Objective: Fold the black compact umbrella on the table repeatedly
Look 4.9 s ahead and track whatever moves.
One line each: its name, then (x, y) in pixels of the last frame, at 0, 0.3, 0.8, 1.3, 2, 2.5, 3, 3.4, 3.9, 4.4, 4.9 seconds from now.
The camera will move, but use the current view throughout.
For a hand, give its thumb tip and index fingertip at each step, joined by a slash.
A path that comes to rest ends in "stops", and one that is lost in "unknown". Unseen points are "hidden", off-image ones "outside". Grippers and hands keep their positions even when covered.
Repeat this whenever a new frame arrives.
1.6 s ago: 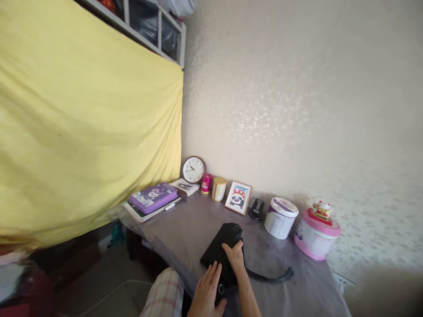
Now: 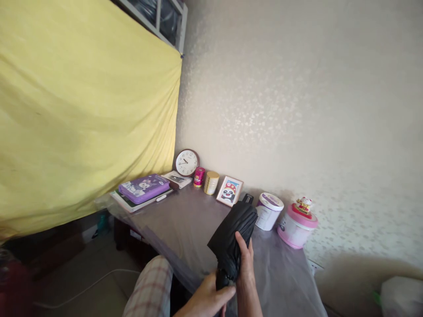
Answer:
black compact umbrella: (233, 241) (234, 242) (238, 250) (237, 253) (234, 250) (235, 254) (240, 262) (244, 269) (247, 267) (258, 261) (257, 252)
left hand: (234, 287)/(234, 282) (242, 292)/(235, 310) (229, 293)/(226, 271) (234, 298)/(232, 276) (233, 298)/(229, 271) (239, 301)/(235, 273) (245, 306)/(238, 276) (235, 312)/(226, 266) (232, 307)/(226, 267) (256, 296)/(240, 256) (264, 259)/(261, 243)
right hand: (238, 233)/(241, 227) (242, 234)/(236, 230) (242, 234)/(244, 230) (240, 235)/(241, 230) (237, 236)/(239, 233) (241, 238)/(237, 235) (246, 242)/(242, 240) (248, 246)/(249, 244) (253, 246)/(254, 246) (263, 242)/(264, 243) (260, 234)/(264, 235)

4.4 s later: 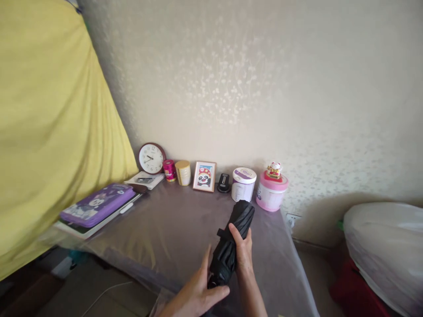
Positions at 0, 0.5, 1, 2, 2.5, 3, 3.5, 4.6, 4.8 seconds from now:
black compact umbrella: (229, 246) (227, 237) (212, 244) (194, 242) (198, 244) (203, 250) (203, 247) (196, 253) (196, 254)
left hand: (226, 286)/(212, 245) (231, 245)/(231, 226) (219, 247)/(222, 237) (200, 241)/(203, 240) (200, 259)/(202, 230) (202, 266)/(202, 239) (202, 263)/(205, 241) (186, 267)/(183, 243) (186, 282)/(189, 250)
right hand: (232, 224)/(237, 222) (229, 217)/(236, 214) (218, 225)/(215, 218) (213, 247)/(210, 249) (200, 241)/(195, 244) (202, 240)/(199, 241) (205, 234)/(201, 235) (209, 230)/(205, 226) (199, 238)/(194, 234)

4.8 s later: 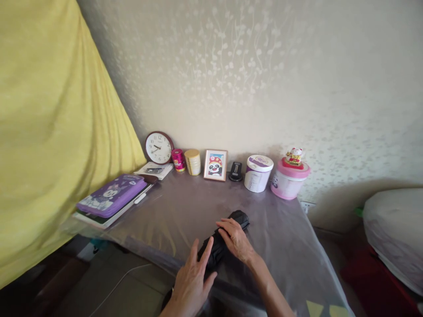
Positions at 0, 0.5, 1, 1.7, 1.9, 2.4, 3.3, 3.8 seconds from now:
black compact umbrella: (219, 244) (219, 244) (220, 240) (215, 233) (212, 231) (217, 235) (219, 234) (221, 225)
left hand: (211, 271)/(210, 240) (202, 270)/(213, 243) (206, 260)/(204, 234) (194, 250)/(190, 228) (193, 246)/(180, 230) (194, 260)/(202, 237) (193, 256)/(197, 231) (204, 248)/(200, 240)
right hand: (221, 229)/(214, 224) (220, 229)/(216, 227) (244, 223)/(241, 221) (258, 221)/(255, 219) (258, 221)/(255, 219) (257, 222)/(253, 219) stops

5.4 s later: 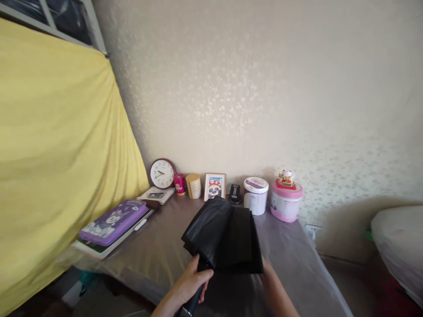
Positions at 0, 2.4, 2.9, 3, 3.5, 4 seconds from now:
black compact umbrella: (220, 238) (238, 256) stops
left hand: (215, 270)/(211, 264) (230, 306)/(214, 263) unknown

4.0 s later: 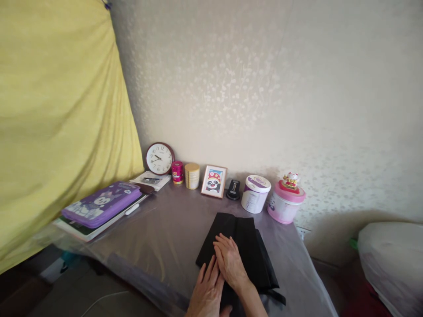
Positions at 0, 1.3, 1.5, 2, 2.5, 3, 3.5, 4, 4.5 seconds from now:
left hand: (219, 308)/(226, 267) (218, 303)/(225, 263) (218, 303)/(223, 263) (214, 303)/(223, 263) (211, 301)/(216, 265) (215, 303)/(218, 272) (211, 299)/(217, 264) (218, 301)/(217, 267) (215, 301)/(220, 262)
right hand: (218, 247)/(211, 243) (261, 254)/(266, 243) (253, 263)/(260, 249) (235, 263)/(237, 255) (222, 256)/(224, 236) (216, 268)/(216, 244) (243, 250)/(241, 241) (219, 271)/(236, 247) (238, 228)/(240, 237)

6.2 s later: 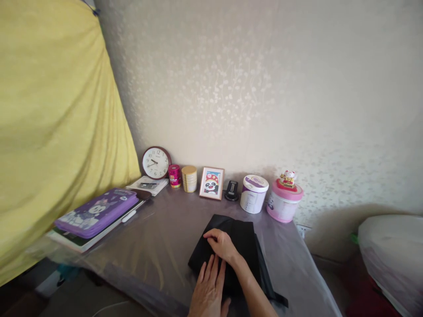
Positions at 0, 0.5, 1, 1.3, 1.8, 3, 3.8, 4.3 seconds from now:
left hand: (219, 298)/(225, 263) (220, 297)/(225, 262) (222, 297)/(225, 269) (221, 293)/(224, 268) (220, 293)/(225, 262) (214, 295)/(216, 266) (211, 304)/(215, 271) (201, 293)/(211, 286)
right hand: (210, 239)/(202, 238) (212, 233)/(209, 233) (201, 255)/(204, 264) (207, 245)/(204, 250) (247, 264)/(257, 253) unknown

